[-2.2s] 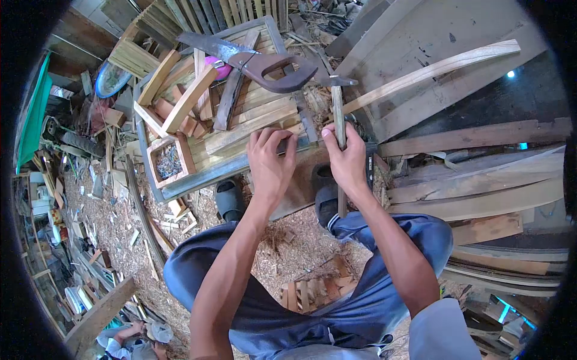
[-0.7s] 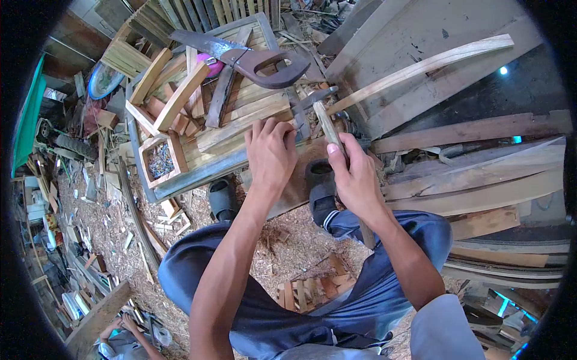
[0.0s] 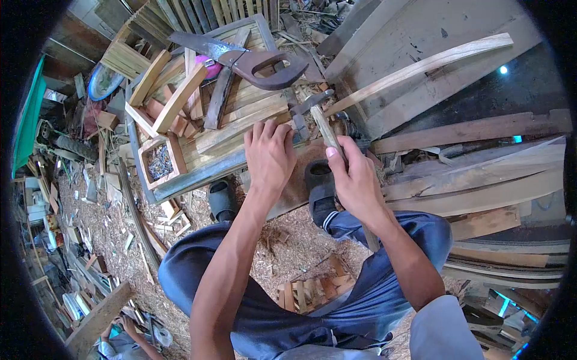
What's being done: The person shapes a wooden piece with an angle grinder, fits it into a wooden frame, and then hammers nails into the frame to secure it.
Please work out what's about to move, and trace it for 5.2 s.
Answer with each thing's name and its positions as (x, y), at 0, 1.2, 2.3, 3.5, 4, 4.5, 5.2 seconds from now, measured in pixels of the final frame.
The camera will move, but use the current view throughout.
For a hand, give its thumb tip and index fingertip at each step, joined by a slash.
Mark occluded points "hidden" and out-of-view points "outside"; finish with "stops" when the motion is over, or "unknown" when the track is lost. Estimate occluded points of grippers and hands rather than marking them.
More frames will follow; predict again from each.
claw hammer with wooden handle: (329, 137) (333, 140) (327, 142) (338, 121) (342, 106) (249, 110) (170, 147)
small metal nail: hidden hidden hidden (293, 129) hidden hidden (148, 169)
left hand: (289, 135)/(287, 129) (289, 134)/(284, 131) (289, 135)/(286, 134) (289, 134)/(283, 131) (289, 133)/(284, 130) (225, 144)/(221, 140) (128, 157)/(143, 146)
right hand: (330, 149)/(334, 144) (332, 154)/(336, 144) (325, 159)/(332, 146) (343, 127)/(343, 121) (347, 115)/(351, 109) (241, 133)/(251, 128) (157, 181)/(162, 170)

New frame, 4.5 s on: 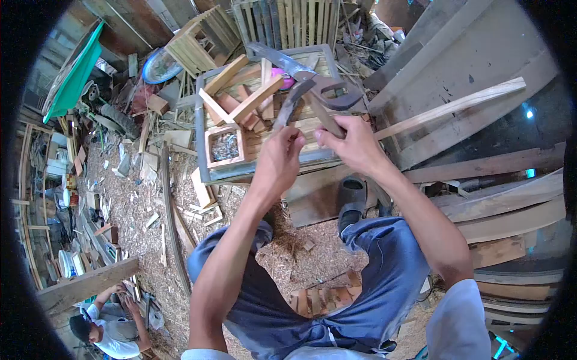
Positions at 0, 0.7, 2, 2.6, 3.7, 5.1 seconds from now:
claw hammer with wooden handle: (325, 119) (283, 123) (366, 118) (357, 138) (364, 138) (364, 138)
small metal nail: hidden (255, 135) (336, 129) (341, 155) (348, 148) (347, 146)
left hand: (302, 139)/(297, 136) (243, 120)/(253, 118) (334, 136)/(334, 133) (339, 155)/(337, 150) (344, 152)/(341, 147) (343, 150)/(337, 147)
right hand: (317, 134)/(321, 133) (264, 143)/(264, 139) (346, 131)/(343, 131) (351, 145)/(355, 142) (354, 142)/(354, 147) (354, 143)/(362, 148)

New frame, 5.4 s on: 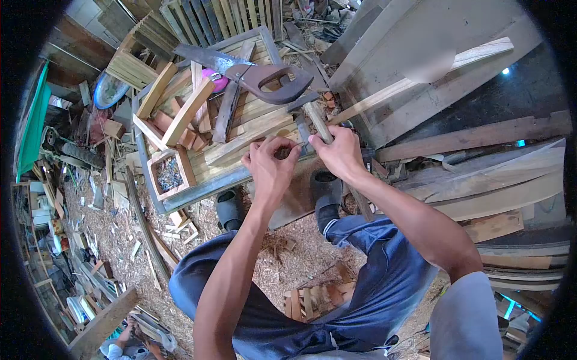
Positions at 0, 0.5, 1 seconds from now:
claw hammer with wooden handle: (324, 131) (334, 134) (328, 164)
right hand: (312, 139)/(323, 142) (326, 139)/(332, 135) (326, 169)/(334, 167)

